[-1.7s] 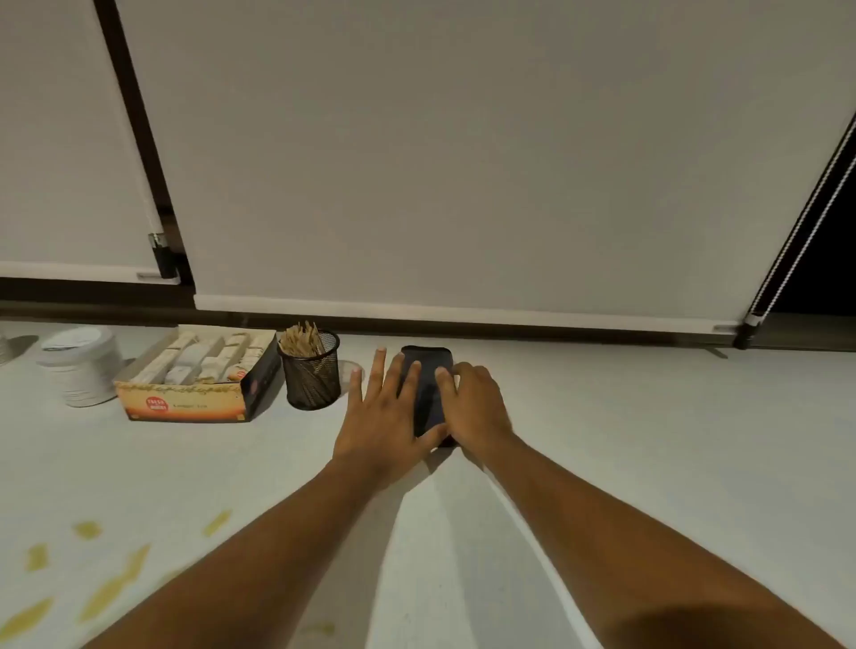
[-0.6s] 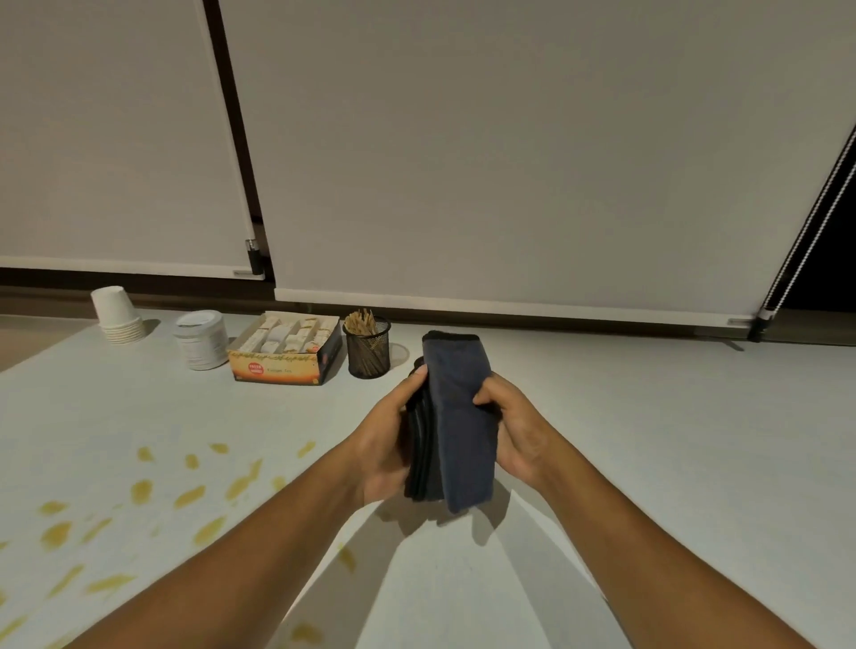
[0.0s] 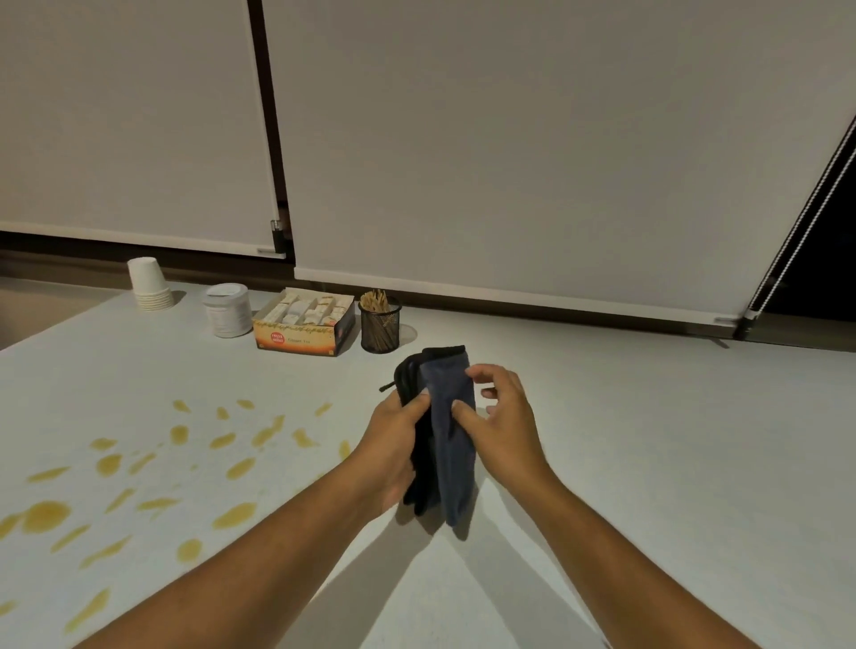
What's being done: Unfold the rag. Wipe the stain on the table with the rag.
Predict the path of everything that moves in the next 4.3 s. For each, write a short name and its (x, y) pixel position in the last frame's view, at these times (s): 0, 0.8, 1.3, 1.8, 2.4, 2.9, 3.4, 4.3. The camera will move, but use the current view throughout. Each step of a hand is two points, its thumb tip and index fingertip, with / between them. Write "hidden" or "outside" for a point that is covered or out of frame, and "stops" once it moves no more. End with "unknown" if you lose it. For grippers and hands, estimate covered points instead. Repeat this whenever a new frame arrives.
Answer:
gray and purple rag: (439, 428) (428, 380) (390, 486) (352, 451) (268, 457) (267, 433) (213, 471) (186, 461)
left hand: (429, 387)/(444, 387) (366, 378)/(383, 368) (315, 444)/(330, 447) (43, 500)/(73, 483) outside outside outside outside
right hand: (455, 396)/(470, 368) (474, 400)/(454, 382) (357, 494)/(379, 526) (311, 453)/(327, 409) (230, 456)/(256, 414) (238, 426)/(261, 392) (189, 466)/(213, 425) (148, 456)/(186, 417)

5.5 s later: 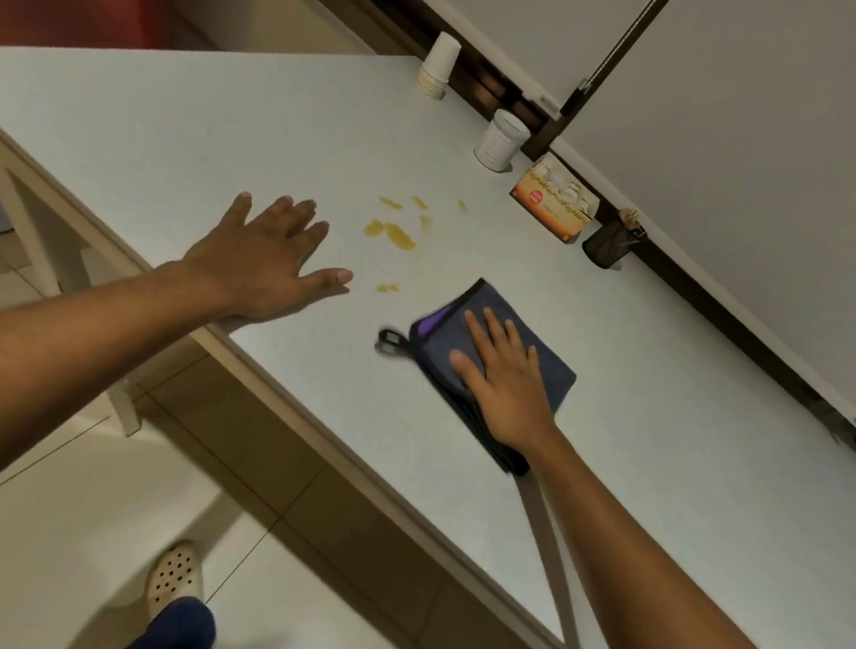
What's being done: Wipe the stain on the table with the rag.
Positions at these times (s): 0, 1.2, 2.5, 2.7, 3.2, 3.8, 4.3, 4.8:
gray and purple rag: (492, 372) (450, 355) (446, 213) (427, 218) (444, 202) (440, 258) (403, 263) (406, 186)
left hand: (348, 270)/(325, 216) (330, 252)/(306, 198) (333, 192)/(333, 159) (333, 191)/(335, 159) (324, 190)/(317, 159) stops
right hand: (460, 352)/(469, 312) (411, 338)/(427, 291) (438, 181)/(451, 164) (414, 191)/(418, 166) (401, 158)/(430, 156) (396, 231)/(401, 206) (356, 237)/(354, 206) (367, 150)/(371, 139)

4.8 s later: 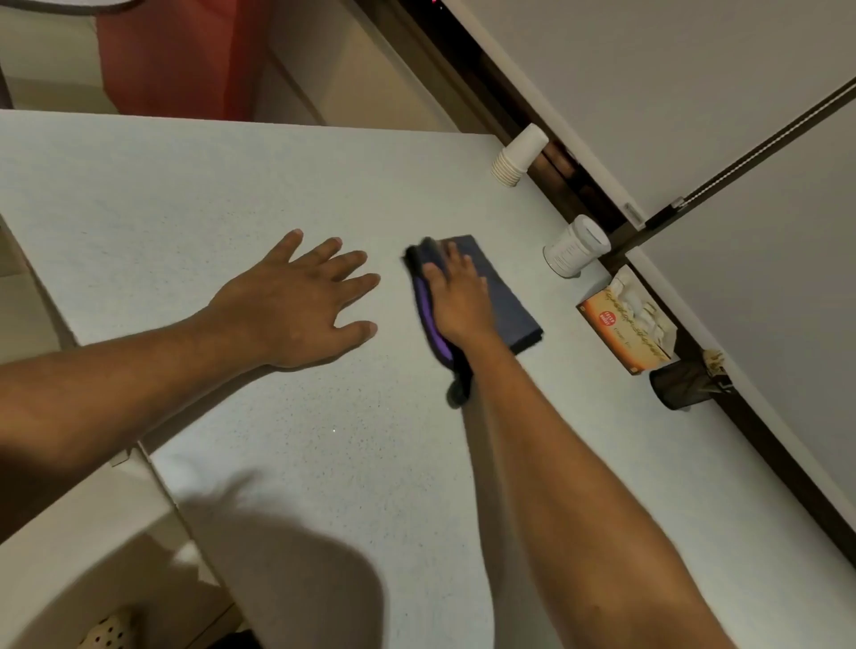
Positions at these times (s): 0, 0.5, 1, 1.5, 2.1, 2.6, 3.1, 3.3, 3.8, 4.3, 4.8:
gray and purple rag: (468, 304) (576, 381) (610, 424) (498, 374) (577, 474) (592, 546) outside (691, 544) (529, 364) (498, 545) (521, 644)
left hand: (374, 318)/(376, 263) (376, 321)/(376, 266) (376, 323)/(378, 270) (405, 382)/(382, 306) (448, 466)/(409, 378) (460, 497)/(415, 386) (454, 490)/(412, 380) (456, 482)/(414, 375) (450, 474)/(407, 371) (446, 443)/(402, 405) outside/(411, 615)
right hand: (433, 261)/(437, 243) (555, 334)/(564, 331) (586, 377)/(596, 370) (459, 334)/(463, 304) (549, 429)/(556, 404) (555, 503)/(558, 457) (665, 639)/(653, 582) (661, 495)/(664, 471) (495, 334)/(497, 308) (435, 552)/(426, 473) outside

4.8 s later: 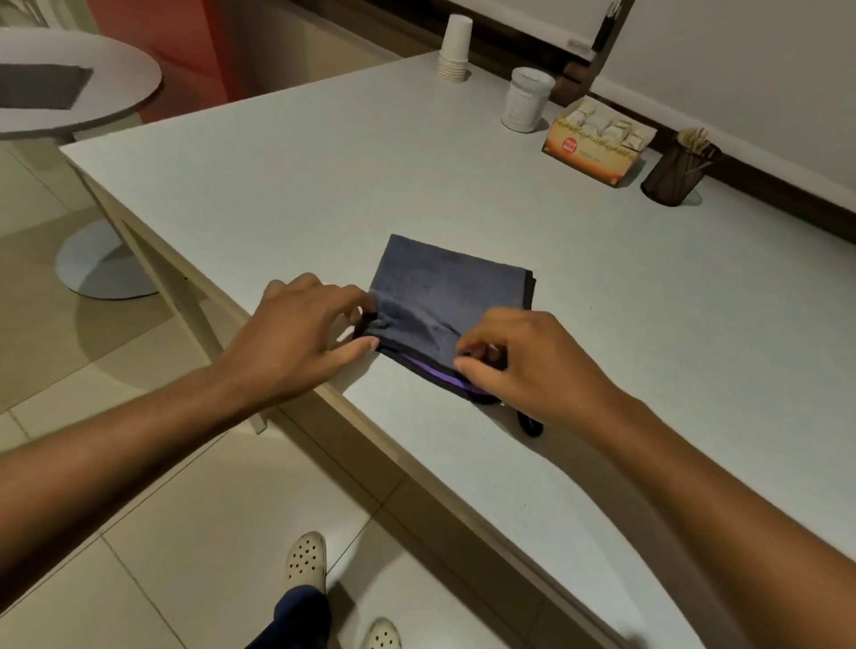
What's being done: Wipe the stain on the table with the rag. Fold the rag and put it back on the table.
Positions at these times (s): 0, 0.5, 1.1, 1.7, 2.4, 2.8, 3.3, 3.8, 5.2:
gray and purple rag: (448, 314) (446, 302) (437, 294) (386, 289) (373, 286) (392, 306) (380, 287) (365, 311) (426, 308)
left hand: (376, 335)/(369, 315) (372, 339)/(392, 318) (368, 310)/(382, 302) (352, 181)/(357, 178) (360, 216)/(368, 222) (361, 219)/(372, 221) (328, 189)/(353, 194) (277, 293)/(303, 294) (435, 247)/(445, 236)
right hand: (455, 358)/(457, 348) (460, 370)/(455, 352) (487, 380)/(482, 354) (492, 241)/(469, 220) (364, 287)/(360, 287) (466, 266)/(469, 238) (458, 264)/(459, 256) (439, 374)/(430, 348) (433, 298)/(423, 278)

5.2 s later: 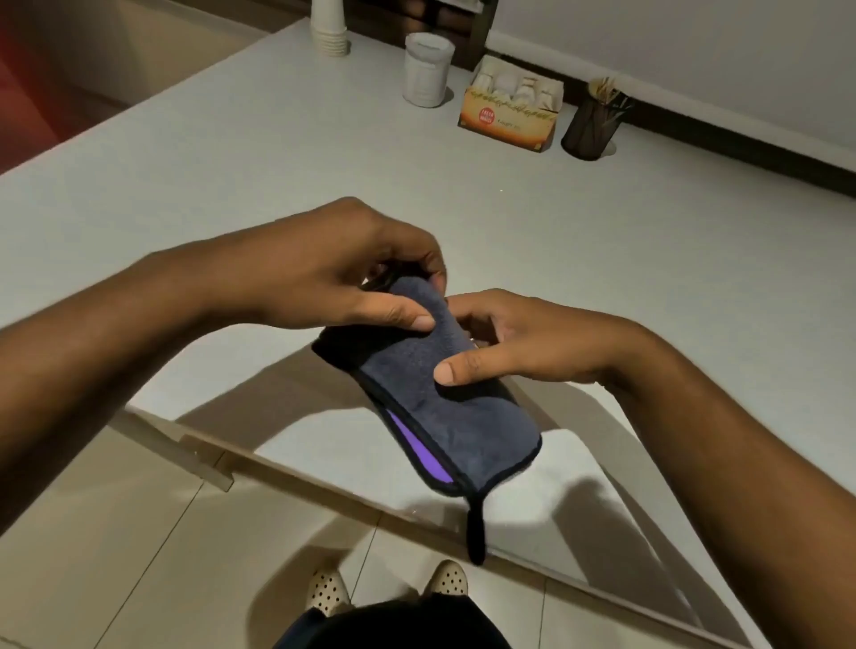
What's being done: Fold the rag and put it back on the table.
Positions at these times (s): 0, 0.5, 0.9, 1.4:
gray and purple rag: (435, 381) (669, 272) (716, 223) (685, 166)
left hand: (431, 316)/(434, 295) (662, 213)/(657, 263) (724, 230)/(704, 206) (685, 169)/(660, 153)
right hand: (436, 365)/(413, 339) (697, 240)/(683, 226) (748, 182)/(743, 186) (701, 137)/(716, 136)

